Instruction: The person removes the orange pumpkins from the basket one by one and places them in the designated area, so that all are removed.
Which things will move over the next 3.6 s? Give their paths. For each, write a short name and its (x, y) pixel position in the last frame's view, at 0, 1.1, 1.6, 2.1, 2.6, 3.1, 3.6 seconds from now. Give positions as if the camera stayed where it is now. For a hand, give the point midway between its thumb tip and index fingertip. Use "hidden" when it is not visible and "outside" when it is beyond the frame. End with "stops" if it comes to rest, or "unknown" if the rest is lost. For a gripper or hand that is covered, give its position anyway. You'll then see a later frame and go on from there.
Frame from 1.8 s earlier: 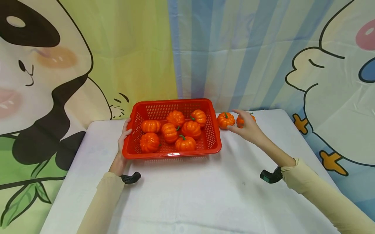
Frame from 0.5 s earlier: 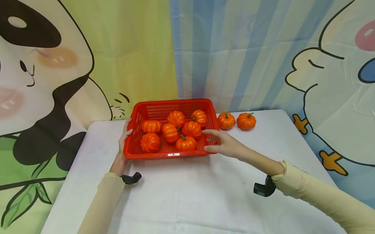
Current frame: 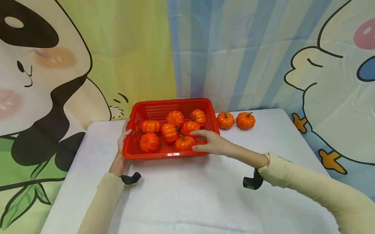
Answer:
orange toy pumpkin: (149, 142) (149, 142) (149, 143) (148, 143) (149, 143) (151, 138) (173, 126)
right hand: (189, 142) (147, 138) (142, 141) (143, 143) (143, 144) (146, 138) (170, 125)

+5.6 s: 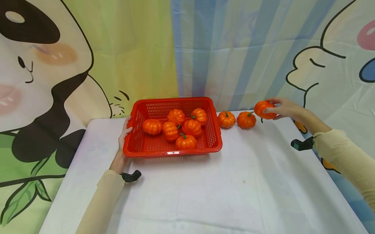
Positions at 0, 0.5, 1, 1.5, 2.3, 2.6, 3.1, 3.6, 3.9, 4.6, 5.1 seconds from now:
orange toy pumpkin: (265, 110) (266, 110) (267, 111) (269, 109) (272, 109) (273, 109) (270, 109) (269, 111) stops
right hand: (264, 106) (266, 105) (265, 107) (267, 106) (270, 104) (272, 102) (271, 102) (270, 105) (271, 106) (272, 111) (274, 111)

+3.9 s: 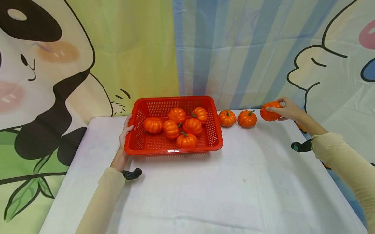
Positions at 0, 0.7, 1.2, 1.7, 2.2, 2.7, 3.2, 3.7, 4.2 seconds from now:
orange toy pumpkin: (271, 111) (272, 113) (272, 112) (273, 111) (269, 118) stops
right hand: (272, 106) (273, 110) (275, 111) (277, 107) (270, 115) (269, 116) (271, 116) (253, 102) (215, 124)

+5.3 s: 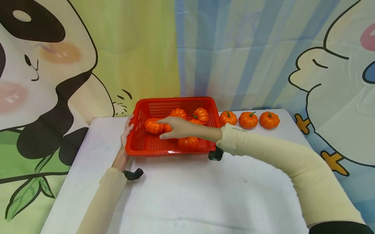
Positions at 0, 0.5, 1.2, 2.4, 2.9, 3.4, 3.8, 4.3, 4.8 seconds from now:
orange toy pumpkin: (154, 125) (154, 125) (154, 125) (176, 112) (214, 110) (242, 117) (245, 123) (242, 127) (240, 130)
right hand: (157, 131) (143, 123) (145, 123) (170, 111) (211, 106) (241, 113) (246, 120) (242, 122) (240, 126)

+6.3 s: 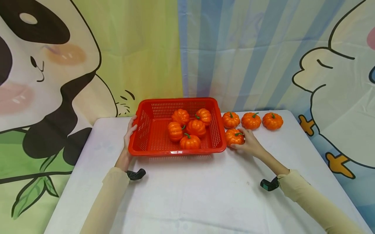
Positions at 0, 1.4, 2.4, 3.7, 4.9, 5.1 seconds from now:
right hand: (234, 138) (222, 142) (204, 144) (170, 116) (174, 116) (175, 113)

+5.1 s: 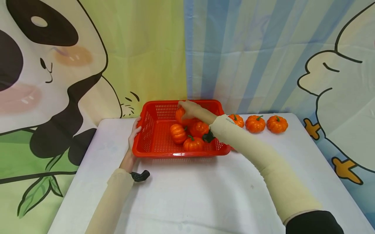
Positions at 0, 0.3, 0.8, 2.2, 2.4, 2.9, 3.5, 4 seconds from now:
orange toy pumpkin: (184, 116) (187, 110) (204, 116) (265, 132) stops
right hand: (179, 114) (182, 110) (202, 113) (266, 132) (265, 133) (265, 133) (267, 130) (268, 127)

